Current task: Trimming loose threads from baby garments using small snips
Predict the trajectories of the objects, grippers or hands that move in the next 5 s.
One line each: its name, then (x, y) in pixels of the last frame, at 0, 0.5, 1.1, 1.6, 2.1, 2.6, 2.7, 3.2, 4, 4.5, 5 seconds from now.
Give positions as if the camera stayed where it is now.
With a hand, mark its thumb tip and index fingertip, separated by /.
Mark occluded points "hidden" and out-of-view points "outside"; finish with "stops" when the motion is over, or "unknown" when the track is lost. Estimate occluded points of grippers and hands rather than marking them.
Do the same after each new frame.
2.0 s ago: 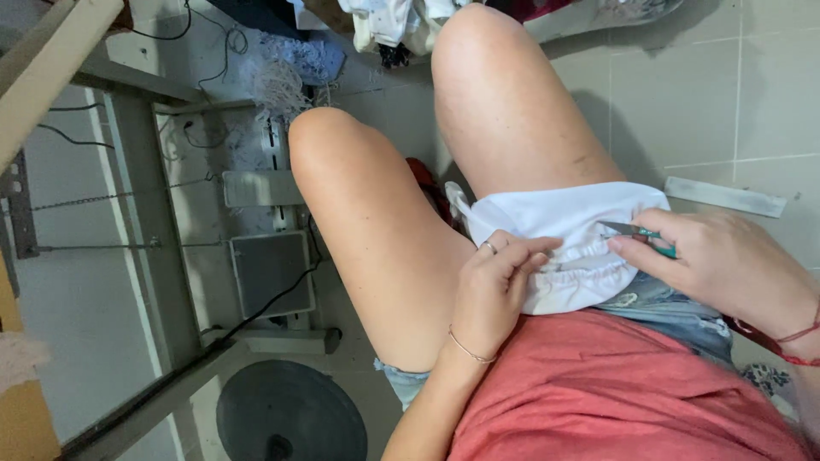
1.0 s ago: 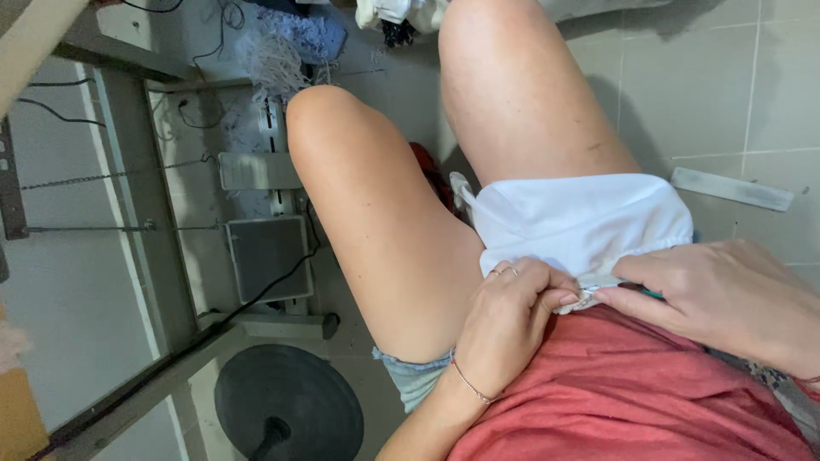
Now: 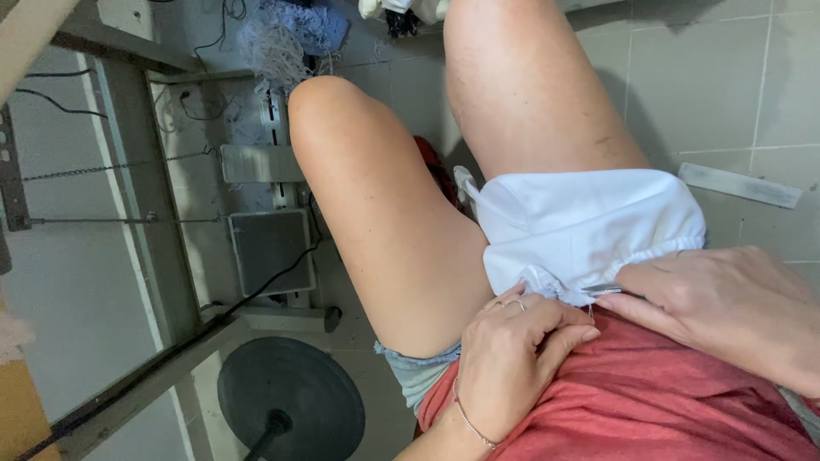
green-handled thread snips: (610, 289) (645, 257) (639, 212) (626, 204) (715, 184) (694, 199) (709, 201) (736, 243) (697, 254) (690, 242) outside
plain white baby pants: (589, 230) (574, 228) (614, 218) (610, 227) (595, 212) (602, 163) (605, 150) (605, 46) (637, 84) (609, 35) outside
left hand: (592, 327)/(579, 330) (548, 255)/(549, 264) (579, 157)/(582, 170) (576, 161)/(579, 174) (380, 26)/(386, 28) (603, 210)/(590, 176) (602, 198)/(580, 183) (591, 197)/(608, 213) (615, 221)/(603, 235) (617, 210)/(604, 221) (421, 10)/(460, 33)
right hand: (609, 305)/(655, 313) (624, 278)/(629, 253) (619, 235)/(646, 225) (607, 217)/(610, 206) (653, 185)/(711, 188) (632, 202)/(698, 205) (640, 189)/(704, 207) (633, 223)/(720, 251) (665, 270)/(681, 245) (659, 261)/(668, 239) (759, 24)/outside

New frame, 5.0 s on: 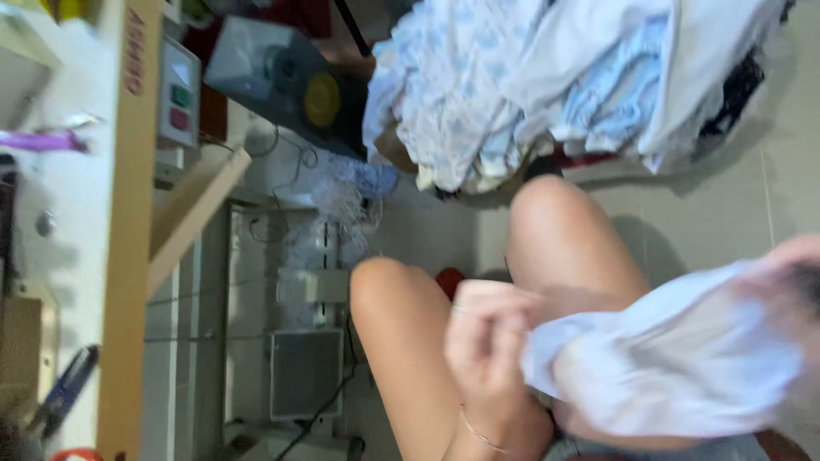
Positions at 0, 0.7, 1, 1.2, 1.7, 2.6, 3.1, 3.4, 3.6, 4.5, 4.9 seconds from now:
green-handled thread snips: (805, 284) outside outside (600, 89) (817, 407) (767, 372) (733, 348) (715, 342) (694, 339) (644, 305) (642, 304)
plain white baby pants: (666, 352) outside outside outside outside hidden hidden hidden hidden hidden hidden
cloud-print baby bodysuit: (455, 70) (476, 32) (448, 15) (502, 37) (660, 421) (688, 407) (670, 387) (656, 373) (661, 381) (648, 373) (647, 372)
left hand: (514, 310)/(534, 311) (414, 238)/(424, 231) (405, 232)/(416, 227) (398, 231)/(381, 212) (551, 355)/(546, 341) (562, 400)/(541, 411) (613, 336)/(613, 342) (509, 277)/(504, 271) (638, 308)/(634, 279) (596, 282)/(589, 292) (600, 281)/(590, 290)
right hand: (747, 285)/(775, 255) (524, 3)/(545, 23) outside (569, 65)/(574, 64) (789, 404)/(803, 413) outside/(803, 368) (714, 333)/(682, 377) (697, 329)/(678, 366) (696, 338)/(664, 359) (638, 313)/(667, 328) (637, 311)/(670, 328)

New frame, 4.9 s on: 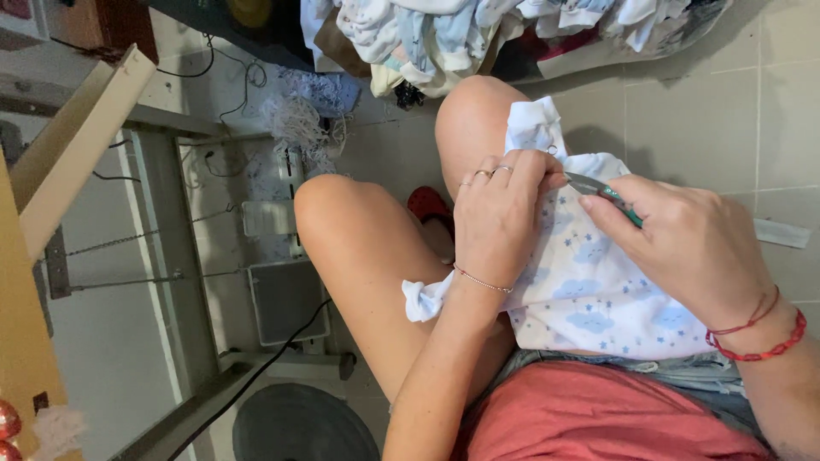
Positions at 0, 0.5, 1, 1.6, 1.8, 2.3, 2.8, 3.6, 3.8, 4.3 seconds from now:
green-handled thread snips: (602, 193) (602, 194) (614, 191) (602, 198) (598, 201) (591, 202) (578, 214) (635, 183) (651, 166) (712, 232)
cloud-print baby bodysuit: (589, 262) (585, 263) (585, 263) (579, 266) (575, 263) (568, 263) (565, 264) (573, 260) (573, 260) (584, 259)
left hand: (551, 168)/(541, 180) (554, 171)/(536, 181) (531, 173)/(525, 180) (558, 204)/(529, 200) (524, 192)/(524, 195) (541, 215)/(531, 178) (513, 181)/(510, 187) (452, 168)/(458, 163) (426, 174)/(418, 154) (517, 217)/(502, 219)
right hand: (595, 202)/(630, 217) (596, 201)/(636, 223) (603, 204)/(646, 224) (591, 213)/(623, 235) (587, 217)/(624, 239) (579, 217)/(614, 238) (567, 229)/(612, 242) (602, 200)/(630, 215) (590, 198)/(645, 193) (635, 206)/(713, 261)

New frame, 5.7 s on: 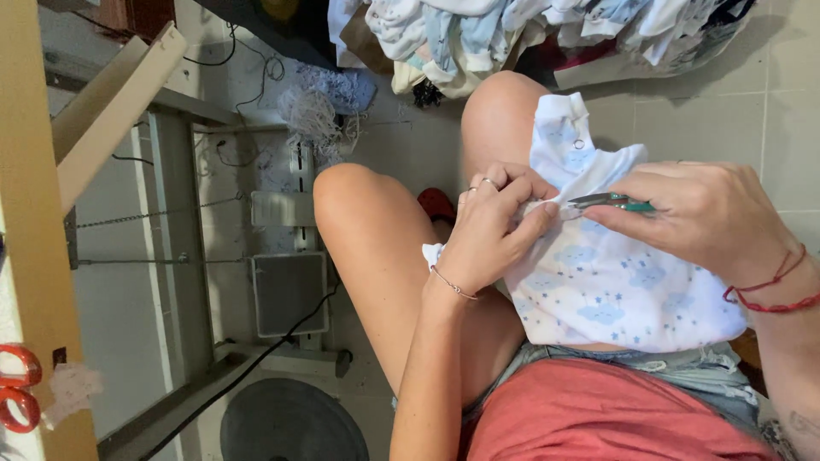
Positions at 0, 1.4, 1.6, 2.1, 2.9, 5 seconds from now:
green-handled thread snips: (612, 201) (681, 252) (705, 268) (668, 261) (659, 259) hidden
cloud-print baby bodysuit: (609, 262) (609, 263) (613, 265) (626, 257) (619, 253) outside
left hand: (550, 207)/(553, 203) (550, 254)/(564, 253) (590, 263)/(568, 268) (604, 244)/(605, 248) (567, 248)/(575, 253) (425, 92)/(424, 77)
right hand: (592, 210)/(640, 214) (654, 261)/(654, 237) (660, 268)/(661, 251) (654, 281)/(661, 249) (637, 267)/(668, 258) outside

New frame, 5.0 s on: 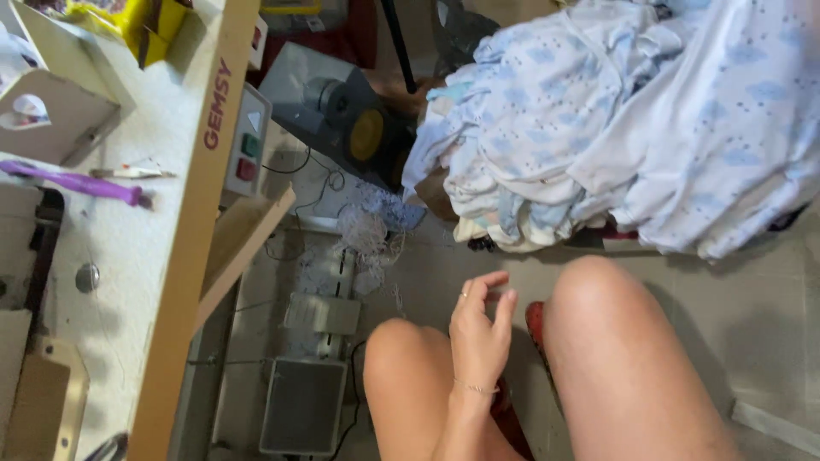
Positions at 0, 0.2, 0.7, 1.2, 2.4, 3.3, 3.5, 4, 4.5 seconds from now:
green-handled thread snips: hidden (626, 71) (748, 111) hidden (732, 430) (726, 424) (737, 427) (725, 436) (711, 428)
cloud-print baby wrap top: (551, 102) (551, 91) (598, 170) outside outside outside outside outside outside
left hand: (508, 293)/(506, 278) (512, 290)/(509, 275) (511, 281)/(511, 257) outside (690, 409)/(666, 405) (683, 398)/(675, 405) (661, 399)/(658, 404) (674, 440)/(646, 413) (621, 403)/(619, 413)
right hand: (755, 11)/(764, 33) (596, 92)/(624, 104) (653, 153)/(729, 133) outside (718, 441)/(723, 439) (709, 426)/(711, 427) (720, 434)/(728, 430) (706, 446)/(714, 440) (694, 437)/(707, 444)

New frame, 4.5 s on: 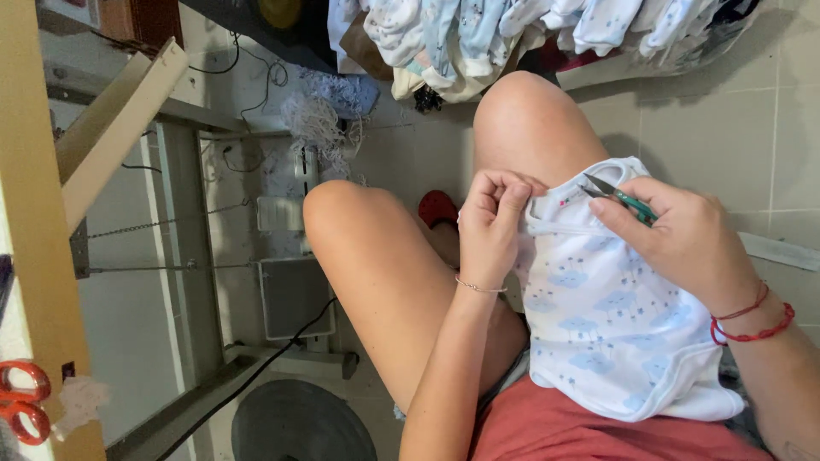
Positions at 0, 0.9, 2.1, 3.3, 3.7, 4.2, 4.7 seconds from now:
green-handled thread snips: (619, 197) (614, 190) (602, 183) (779, 311) (764, 307) (705, 253) (659, 272)
cloud-print baby wrap top: (615, 301) (612, 300) (607, 304) (632, 281) (622, 293) (635, 289) (628, 293)
left hand: (520, 180)/(521, 193) (553, 213)/(524, 196) (530, 182)/(538, 179) (579, 228)/(585, 217) (558, 260)/(568, 270) (636, 259)/(618, 264) (607, 256)/(597, 258)
right hand: (600, 207)/(618, 217) (595, 209)/(619, 195) (586, 204)/(608, 198) (738, 239)/(726, 241) (695, 272)/(753, 302) (690, 262)/(690, 248) (644, 281)/(663, 266)

